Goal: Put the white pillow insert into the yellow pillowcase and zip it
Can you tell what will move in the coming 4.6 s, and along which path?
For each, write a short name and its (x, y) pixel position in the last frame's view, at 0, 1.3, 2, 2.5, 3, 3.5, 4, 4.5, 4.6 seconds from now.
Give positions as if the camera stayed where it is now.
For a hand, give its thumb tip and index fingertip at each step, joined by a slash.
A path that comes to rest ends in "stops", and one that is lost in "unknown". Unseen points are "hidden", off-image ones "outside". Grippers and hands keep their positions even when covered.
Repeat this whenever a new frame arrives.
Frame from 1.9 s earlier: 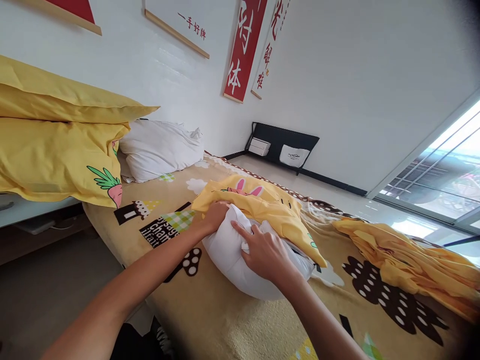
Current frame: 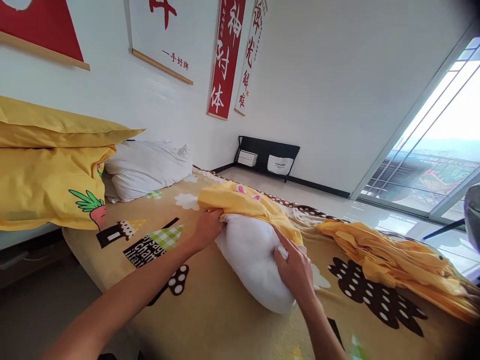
white pillow insert: (255, 258) (256, 274) (247, 275) (250, 267) (289, 304) (248, 307) (211, 270) (221, 243) (222, 244)
yellow pillowcase with bunny print: (247, 204) (256, 214) (240, 212) (241, 210) (280, 219) (270, 227) (245, 196) (229, 185) (229, 186)
left hand: (221, 222)/(222, 220) (263, 227)/(263, 229) (223, 233)/(222, 231) (266, 227)/(266, 223) (297, 248)/(305, 240) (267, 274)/(281, 275) (212, 215)/(207, 197) (199, 208)/(202, 209) (200, 210)/(204, 213)
right hand: (277, 250)/(274, 229) (256, 268)/(248, 249) (273, 282)/(252, 258) (268, 259)/(284, 251) (312, 302)/(321, 317) (247, 330)/(243, 324) (182, 262)/(199, 256) (218, 215)/(221, 220) (223, 211)/(224, 218)

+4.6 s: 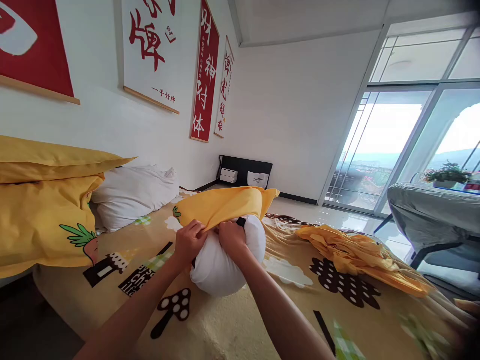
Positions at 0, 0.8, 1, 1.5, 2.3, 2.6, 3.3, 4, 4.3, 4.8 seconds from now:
white pillow insert: (223, 259) (240, 290) (234, 278) (232, 282) (225, 261) (216, 256) (228, 275) (259, 291) (237, 273) (244, 270)
yellow pillowcase with bunny print: (225, 206) (238, 226) (234, 217) (237, 222) (214, 220) (215, 212) (230, 219) (345, 332) (306, 304) (303, 301)
left hand: (203, 230)/(206, 232) (223, 256)/(228, 260) (226, 244)/(228, 248) (221, 247)/(223, 247) (222, 240)/(223, 247) (207, 232)/(207, 238) (236, 228)/(221, 258) (231, 223)/(223, 236) (199, 252)/(201, 256) (198, 278)/(199, 281)
right hand: (221, 228)/(222, 234) (265, 262)/(260, 260) (248, 244)/(246, 239) (247, 293)/(245, 271) (211, 233)/(209, 234) (213, 238)/(210, 235) (260, 245)/(273, 231) (220, 323)/(216, 276) (217, 278)/(214, 258) (209, 278)/(211, 262)

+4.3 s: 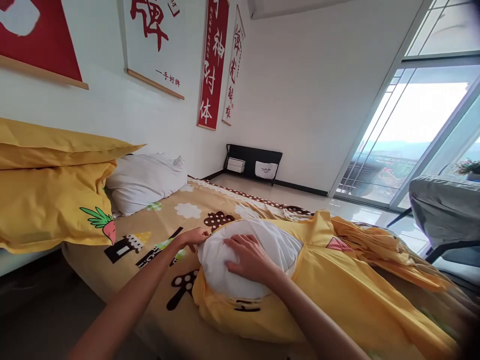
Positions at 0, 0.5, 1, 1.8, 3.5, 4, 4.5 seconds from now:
white pillow insert: (246, 258) (253, 255) (262, 252) (285, 256) (286, 218) (278, 205) (257, 203)
yellow pillowcase with bunny print: (315, 290) (311, 287) (308, 294) (301, 308) (305, 283) (298, 279) (297, 269)
left hand: (209, 237)/(210, 241) (208, 261)/(208, 263) unknown
right hand: (226, 262)/(224, 243) (219, 261)/(220, 247) (233, 252)/(230, 238) (268, 249)/(259, 240) unknown

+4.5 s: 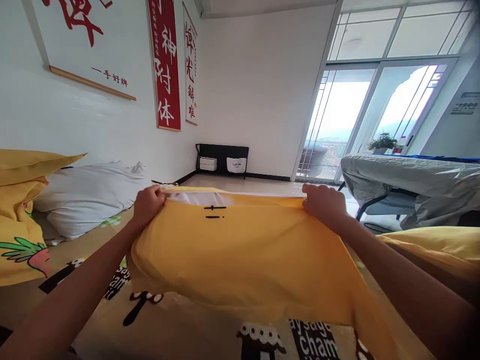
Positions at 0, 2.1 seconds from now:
left hand: (164, 195)/(161, 199) (157, 192)/(154, 191)

